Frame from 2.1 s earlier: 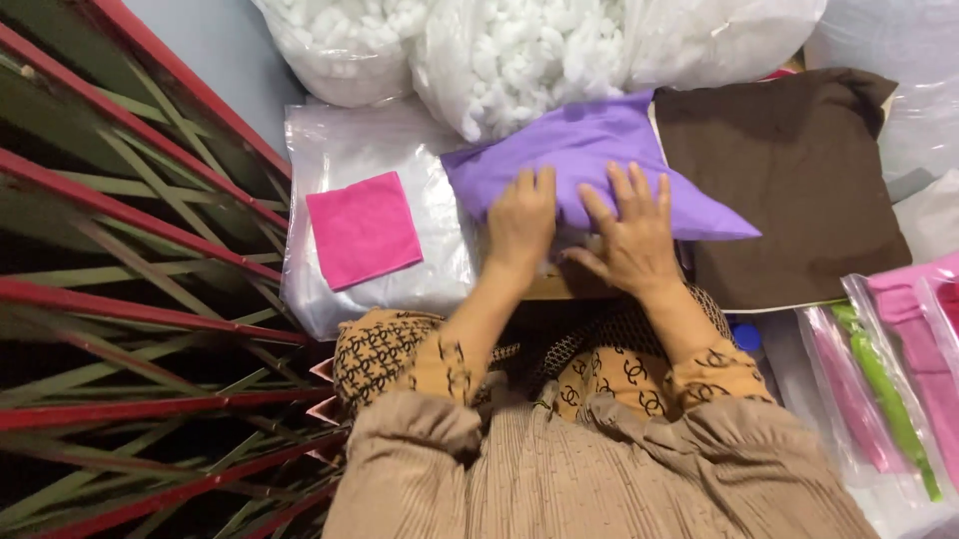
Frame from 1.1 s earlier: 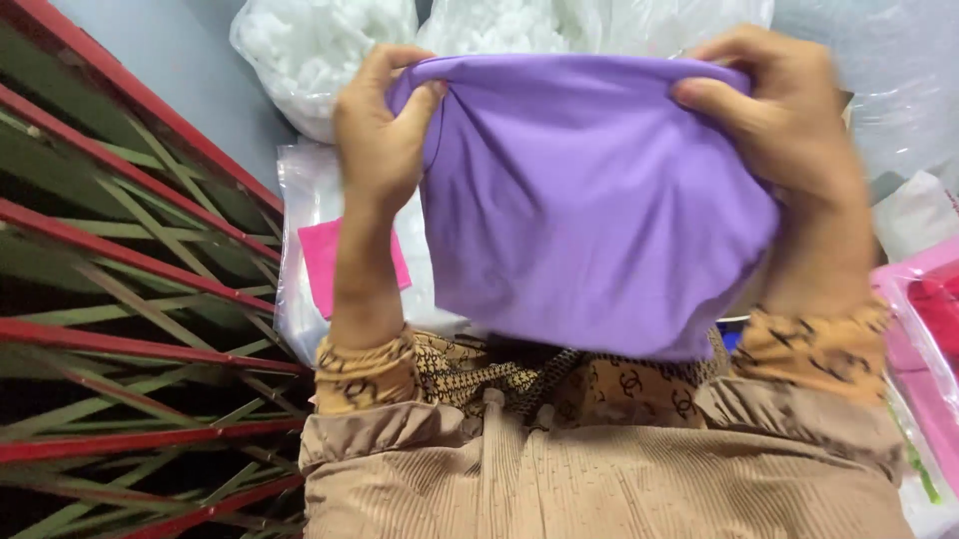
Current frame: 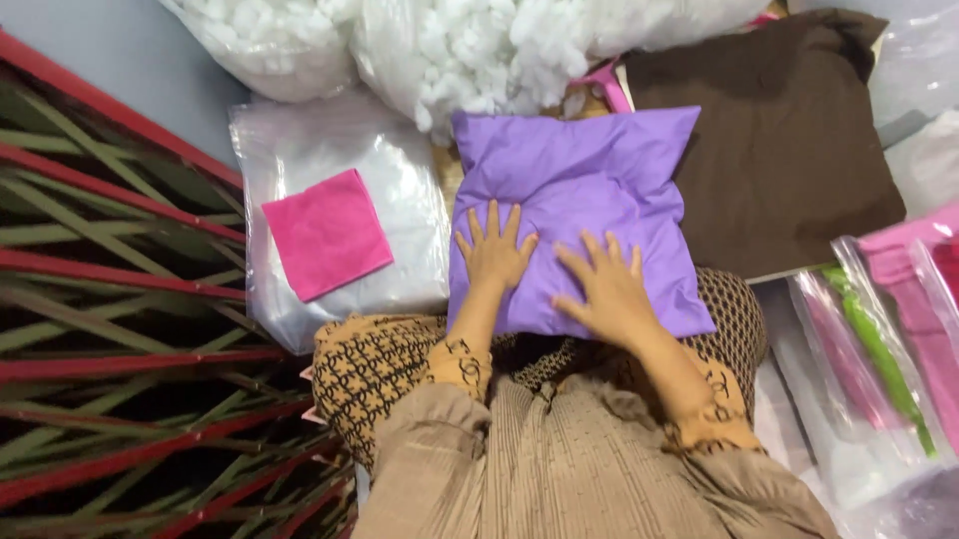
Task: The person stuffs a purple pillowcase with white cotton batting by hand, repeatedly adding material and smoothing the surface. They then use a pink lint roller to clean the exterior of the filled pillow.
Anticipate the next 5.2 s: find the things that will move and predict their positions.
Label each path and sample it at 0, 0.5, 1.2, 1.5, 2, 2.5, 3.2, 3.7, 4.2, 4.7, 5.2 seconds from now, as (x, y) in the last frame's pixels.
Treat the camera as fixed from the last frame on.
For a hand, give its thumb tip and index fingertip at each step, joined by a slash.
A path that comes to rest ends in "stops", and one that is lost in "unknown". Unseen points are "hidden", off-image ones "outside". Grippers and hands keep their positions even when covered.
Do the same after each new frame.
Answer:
purple pillow: (575, 222) (579, 198) (616, 135) (557, 198) (549, 221) (548, 224) (550, 224) (551, 221) (537, 217) (546, 225) (541, 217)
left hand: (536, 236)/(516, 207) (525, 259)/(530, 246) (437, 97)/(446, 61) (432, 75)/(425, 33) (533, 221)/(514, 192) (526, 178)/(508, 147) (507, 236)/(472, 209) (524, 225)/(492, 192) (527, 221)/(502, 191) (537, 252)/(514, 215) (479, 144)/(467, 111)
right hand: (550, 300)/(556, 251) (601, 247)/(591, 215) (785, 74)/(776, 70) (618, 66)/(623, 44) (550, 194)/(562, 160) (536, 160)/(549, 125) (565, 224)/(586, 186) (561, 213)/(585, 167) (545, 200)/(558, 160) (550, 197)/(564, 161) (537, 132)/(545, 80)

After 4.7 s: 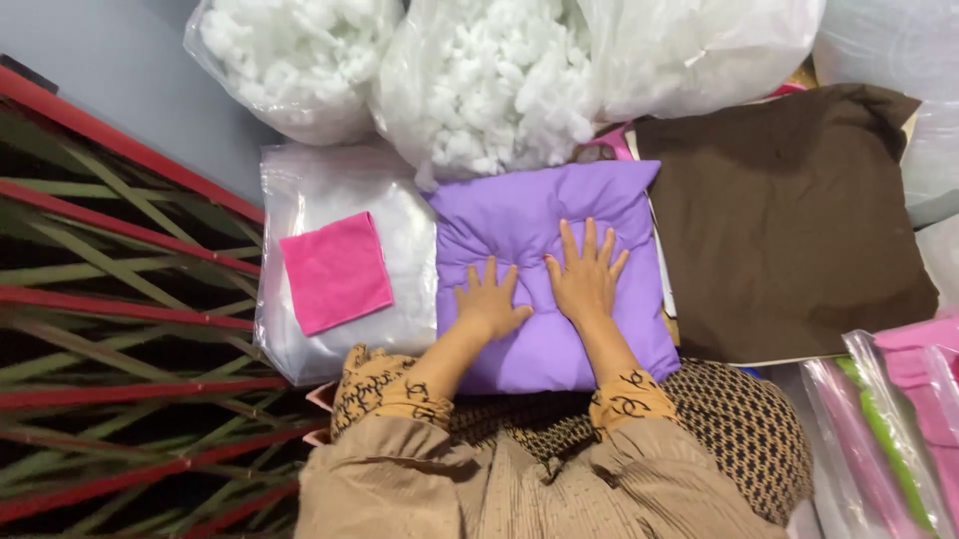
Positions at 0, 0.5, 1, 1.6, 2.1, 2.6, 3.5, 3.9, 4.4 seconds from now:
white plastic bag of cotton stuffing: (491, 87) (491, 87) (492, 39) (472, 52) (494, 75) (487, 55) (488, 38) stops
left hand: (531, 310)/(514, 270) (477, 204)/(468, 172) (478, 92)/(486, 80) (486, 91)/(487, 85) (495, 76)/(499, 43) (508, 162)/(508, 140) (488, 10)/outside (483, 155)/(485, 155) (489, 148)/(490, 137)
right hand: (546, 259)/(563, 224) (534, 197)/(545, 149) (511, 86)/(506, 24) (533, 101)/(517, 42) (530, 51)/(527, 42) (534, 158)/(519, 130) (526, 22)/outside (529, 115)/(528, 104) (508, 133)/(513, 135)

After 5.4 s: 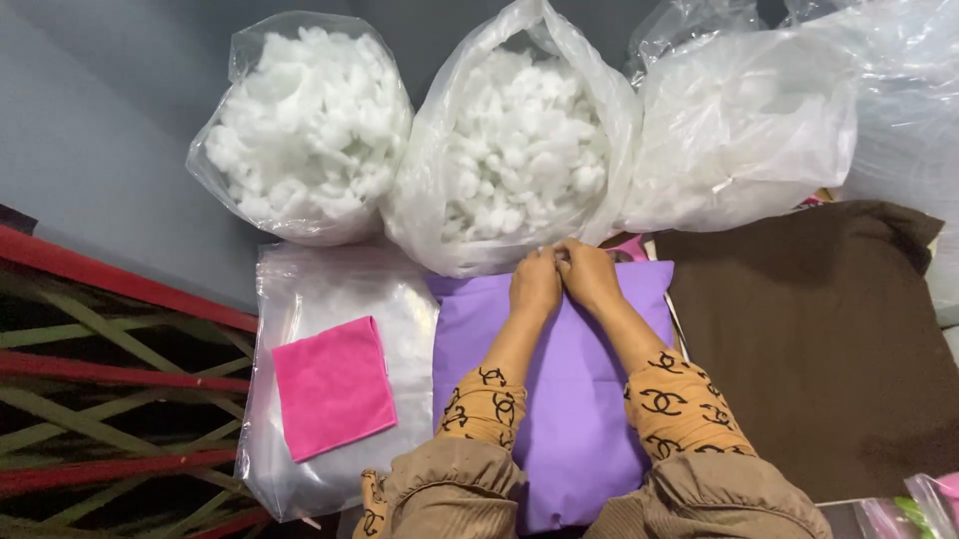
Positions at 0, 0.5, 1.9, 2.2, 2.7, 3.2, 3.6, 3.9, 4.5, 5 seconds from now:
pink lint roller: (629, 249) (629, 249) (629, 249) (629, 249) (629, 249) (629, 249) (651, 231) (673, 210) (662, 345) (613, 324)
white plastic bag of cotton stuffing: (517, 150) (521, 154) (521, 163) (516, 158) (516, 150) (499, 169) stops
left hand: (556, 270)/(552, 255) (514, 221)/(508, 201) (490, 252)/(491, 238) (467, 199)/(437, 153) (475, 193)/(464, 168) (616, 245)/(619, 241) (619, 262)/(619, 241) (549, 363)/(537, 319) (541, 438)/(525, 377) (530, 425)/(507, 351)
right hand: (558, 263)/(556, 248) (621, 227)/(616, 222) (499, 249)/(488, 220) (481, 187)/(475, 160) (503, 212)/(503, 199) (634, 261)/(648, 255) (636, 248)/(658, 247) (687, 226)/(718, 244) (690, 357)/(689, 336) (658, 338)/(657, 320)

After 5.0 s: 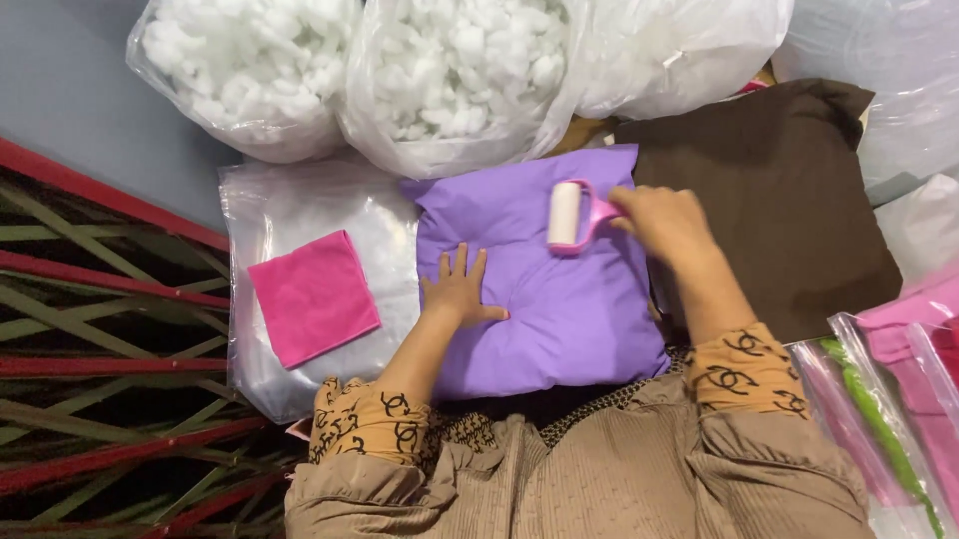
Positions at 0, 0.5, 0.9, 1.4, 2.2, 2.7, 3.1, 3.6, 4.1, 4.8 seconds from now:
purple pillow: (535, 277) (535, 275) (529, 269) (534, 275) (533, 275) (537, 277) (540, 281) (528, 251) (519, 254) (513, 241)
pink lint roller: (578, 216) (599, 270) (573, 321) (565, 287) (548, 209) (576, 211) (537, 223) (542, 188) (624, 249) (549, 325)
left hand: (506, 318)/(481, 255) (506, 342)/(489, 266) (506, 339)/(487, 265) (508, 343)/(491, 270) (505, 305)/(485, 248) (467, 267)/(447, 237) (450, 271)/(456, 268) (475, 271)/(452, 235) (518, 336)/(497, 257) (507, 341)/(499, 260)
right hand: (620, 223)/(619, 206) (636, 270)/(633, 260) (612, 315)/(606, 300) (610, 273)/(603, 261) (596, 215)/(588, 198) (613, 235)/(606, 222) (575, 245)/(571, 231) (583, 208)/(580, 186) (653, 255)/(649, 236) (596, 316)/(591, 299)

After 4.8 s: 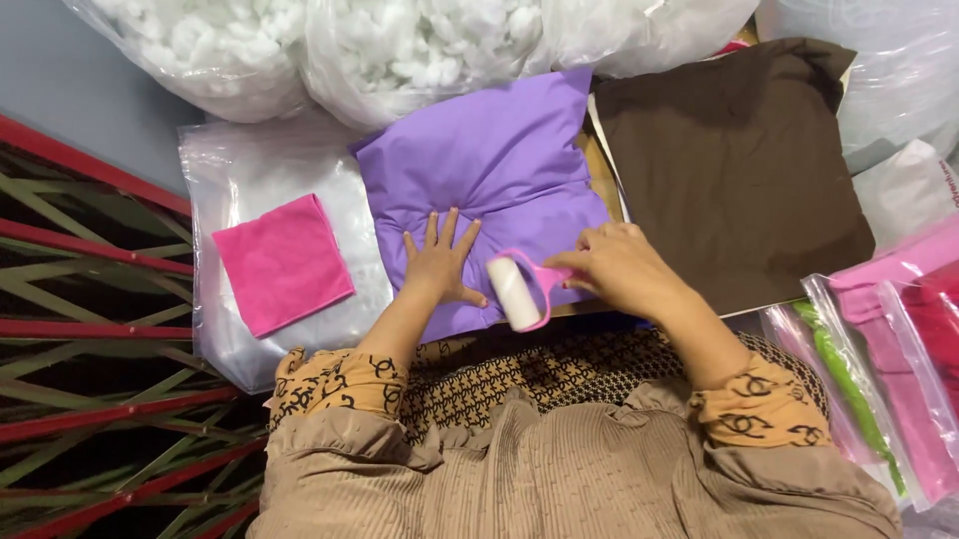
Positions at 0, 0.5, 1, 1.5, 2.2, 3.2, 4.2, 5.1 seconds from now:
purple pillow: (491, 207) (492, 207) (490, 219) (493, 226) (492, 221) (491, 257) (491, 261) (491, 253)
pink lint roller: (526, 289) (537, 292) (564, 287) (572, 265) (537, 230) (508, 210) (508, 140) (626, 197)
left hand: (485, 307)/(477, 225) (497, 313)/(481, 236) (493, 319)/(478, 237) (505, 290)/(472, 223) (492, 306)/(470, 232) (466, 271)/(443, 229) (487, 251)/(457, 190) (482, 290)/(462, 214)
right hand: (573, 279)/(568, 263) (590, 291)/(579, 273) (612, 288)/(601, 268) (618, 271)/(608, 252) (573, 230)/(567, 217) (555, 223)/(545, 200) (545, 137)/(542, 122) (648, 200)/(647, 185)

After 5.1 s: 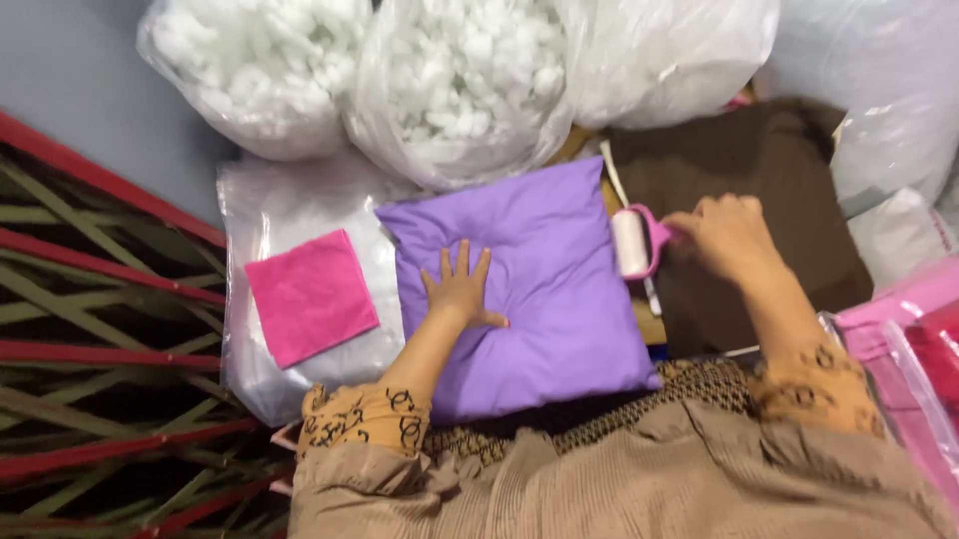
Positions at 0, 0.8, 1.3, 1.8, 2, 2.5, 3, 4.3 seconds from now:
purple pillow: (512, 292) (510, 290) (511, 276) (625, 193) (578, 220) (528, 256) stops
pink lint roller: (641, 241) (595, 308) (586, 283) (718, 171) (585, 118) (533, 276) (557, 310) (676, 239)
left hand: (504, 328)/(484, 254) (520, 226)/(508, 201) (507, 193)/(501, 184) (469, 218)/(467, 202) (433, 223)/(416, 228) (500, 332)/(478, 264) (516, 343)/(502, 262) (524, 321)/(494, 246)
right hand: (663, 244)/(661, 230) (629, 339)/(617, 323) (618, 310)/(611, 295) (802, 201)/(788, 149) (655, 131)/(650, 89) (570, 266)/(570, 253) (600, 296)/(595, 284) (691, 248)/(694, 225)

